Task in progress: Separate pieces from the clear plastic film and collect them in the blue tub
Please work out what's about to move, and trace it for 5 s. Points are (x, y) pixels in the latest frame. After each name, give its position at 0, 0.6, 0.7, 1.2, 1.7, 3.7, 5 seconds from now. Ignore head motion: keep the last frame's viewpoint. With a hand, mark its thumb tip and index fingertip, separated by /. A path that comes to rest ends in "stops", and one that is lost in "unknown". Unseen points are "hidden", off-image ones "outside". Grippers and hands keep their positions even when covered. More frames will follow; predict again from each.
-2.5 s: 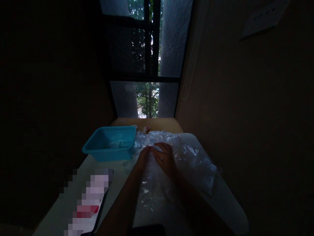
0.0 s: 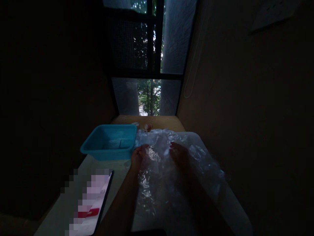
right hand: (171, 149)/(170, 146) (169, 153)/(165, 159) (172, 148)/(166, 154) (171, 147)/(170, 150) (170, 145)/(170, 148) stops

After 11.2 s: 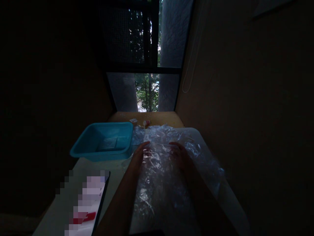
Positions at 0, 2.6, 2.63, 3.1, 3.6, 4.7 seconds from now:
clear plastic film sheet: (161, 173) (162, 173) (162, 173) (162, 172) (161, 172) (162, 196)
left hand: (148, 150)/(148, 142) (149, 146)/(151, 149) (149, 145)/(150, 149) (149, 146)/(149, 149) (149, 146)/(149, 149) (150, 147)/(159, 151)

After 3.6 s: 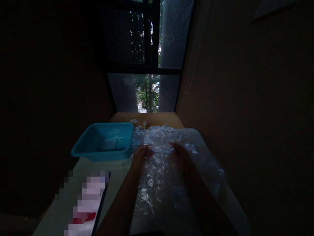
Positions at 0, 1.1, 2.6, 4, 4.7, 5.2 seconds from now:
clear plastic film sheet: (161, 173) (162, 197) (158, 174) (161, 174) stops
left hand: (149, 146)/(149, 149) (150, 147)/(159, 151) (148, 153)/(150, 143) (142, 147)/(148, 146) (136, 147)/(151, 145) (139, 151)/(149, 146)
right hand: (173, 152)/(170, 145) (158, 169)/(152, 165) (171, 150)/(160, 149) (158, 133)/(150, 136) (171, 142)/(169, 141) (172, 150)/(172, 144)

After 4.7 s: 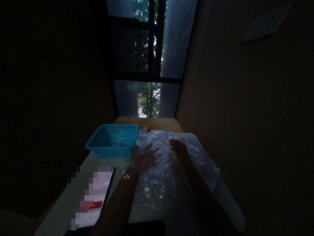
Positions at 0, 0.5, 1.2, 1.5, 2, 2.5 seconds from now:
left hand: (140, 145)/(153, 144) (142, 149)/(151, 145) (148, 150)/(153, 148) (142, 147)/(150, 144) (149, 154)/(152, 145) (146, 148)/(152, 149)
right hand: (171, 142)/(169, 141) (172, 150)/(172, 145) (174, 150)/(173, 143) (175, 157)/(173, 149) (176, 148)/(173, 144) (174, 156)/(171, 150)

